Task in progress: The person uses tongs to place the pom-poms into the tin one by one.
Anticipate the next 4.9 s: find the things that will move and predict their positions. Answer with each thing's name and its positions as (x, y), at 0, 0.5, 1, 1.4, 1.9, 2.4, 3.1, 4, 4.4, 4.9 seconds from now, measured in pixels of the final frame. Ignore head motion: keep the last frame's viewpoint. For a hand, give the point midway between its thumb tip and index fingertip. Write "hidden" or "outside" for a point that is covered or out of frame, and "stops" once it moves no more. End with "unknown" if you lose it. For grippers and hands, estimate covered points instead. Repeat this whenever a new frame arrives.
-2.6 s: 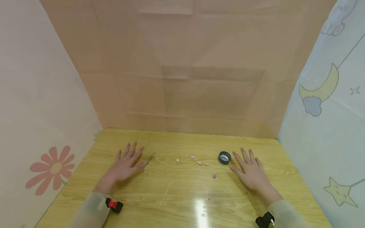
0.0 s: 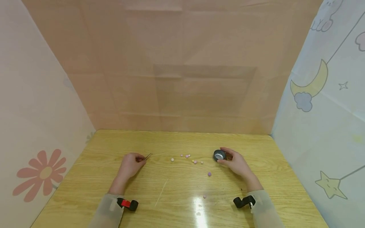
small metal tongs: (147, 157) (149, 157) (167, 159) (167, 159) (167, 160) (166, 160) (165, 157) (179, 153) (190, 155) (205, 155)
white pom-pom: (172, 160) (172, 160) (172, 160) (172, 160) (172, 160) (172, 160) (171, 158) (185, 152) (196, 153) (211, 154)
left hand: (146, 163) (149, 161) (166, 162) (167, 161) (166, 162) (165, 163) (164, 161) (178, 156) (189, 159) (204, 159)

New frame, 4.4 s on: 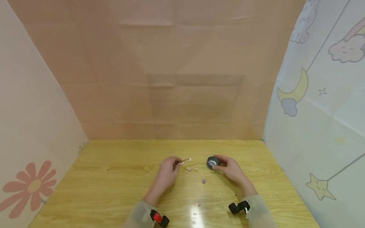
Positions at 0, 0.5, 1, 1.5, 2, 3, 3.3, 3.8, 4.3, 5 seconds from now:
small metal tongs: (184, 161) (199, 161) (205, 160) (207, 160) (206, 161) (192, 167) (191, 177) (193, 190) (195, 199) (195, 198)
white pom-pom: (190, 159) (205, 160) (211, 159) stops
left hand: (183, 165) (198, 165) (206, 163) (208, 164) (206, 164) (194, 171) (194, 180) (194, 193) (195, 201) (195, 200)

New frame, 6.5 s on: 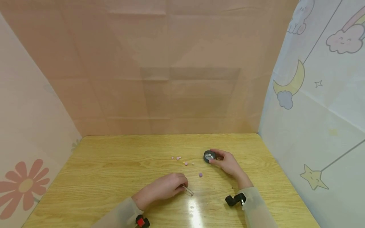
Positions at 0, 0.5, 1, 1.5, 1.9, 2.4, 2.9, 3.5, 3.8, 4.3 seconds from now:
small metal tongs: (188, 190) (188, 191) (187, 190) (185, 190) (184, 190) (185, 186) (187, 170) (198, 161) (203, 156) (205, 155)
small pink pom-pom: (192, 194) (192, 194) (190, 194) (188, 193) (188, 193) (188, 189) (193, 171) (204, 161) (208, 156) (209, 155)
left hand: (189, 193) (188, 193) (187, 193) (185, 194) (184, 193) (184, 189) (187, 173) (200, 163) (204, 160) (207, 158)

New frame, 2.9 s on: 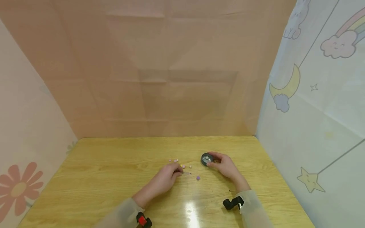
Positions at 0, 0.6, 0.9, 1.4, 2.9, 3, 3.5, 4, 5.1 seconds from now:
small metal tongs: (185, 173) (196, 163) (201, 159) (202, 158) (191, 160) (190, 163) (194, 175) (193, 177) (192, 178)
small pink pom-pom: (190, 174) (201, 163) (205, 159) (206, 158) hidden hidden hidden hidden hidden
left hand: (185, 176) (198, 165) (201, 162) (204, 160) (193, 164) (192, 166) (195, 178) stops

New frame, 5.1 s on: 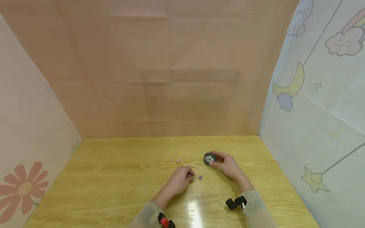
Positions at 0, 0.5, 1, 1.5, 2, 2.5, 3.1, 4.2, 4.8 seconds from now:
small metal tongs: (194, 177) (195, 176) (195, 176) (194, 176) (195, 176) (194, 177) (194, 177) (202, 158) (203, 157)
purple pom-pom: (200, 177) (200, 177) (200, 177) (200, 177) (200, 178) (199, 177) (198, 178) (208, 157) (208, 158)
left hand: (197, 180) (197, 180) (196, 180) (197, 180) (197, 179) (195, 180) (194, 180) (203, 160) (204, 160)

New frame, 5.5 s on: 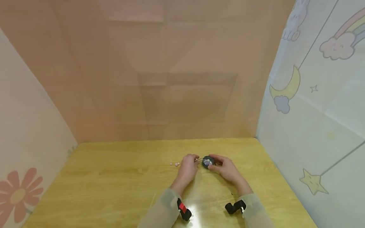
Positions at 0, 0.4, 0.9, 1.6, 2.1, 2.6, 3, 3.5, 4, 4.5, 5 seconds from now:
small metal tongs: (200, 159) (197, 159) (186, 157) (170, 160) (165, 163) (166, 164) (167, 163) (167, 163) (167, 162) (167, 161) (170, 160)
left hand: (202, 162) (199, 161) (187, 161) (170, 163) (164, 167) (165, 167) (167, 166) (166, 166) (166, 166) (167, 164) (170, 164)

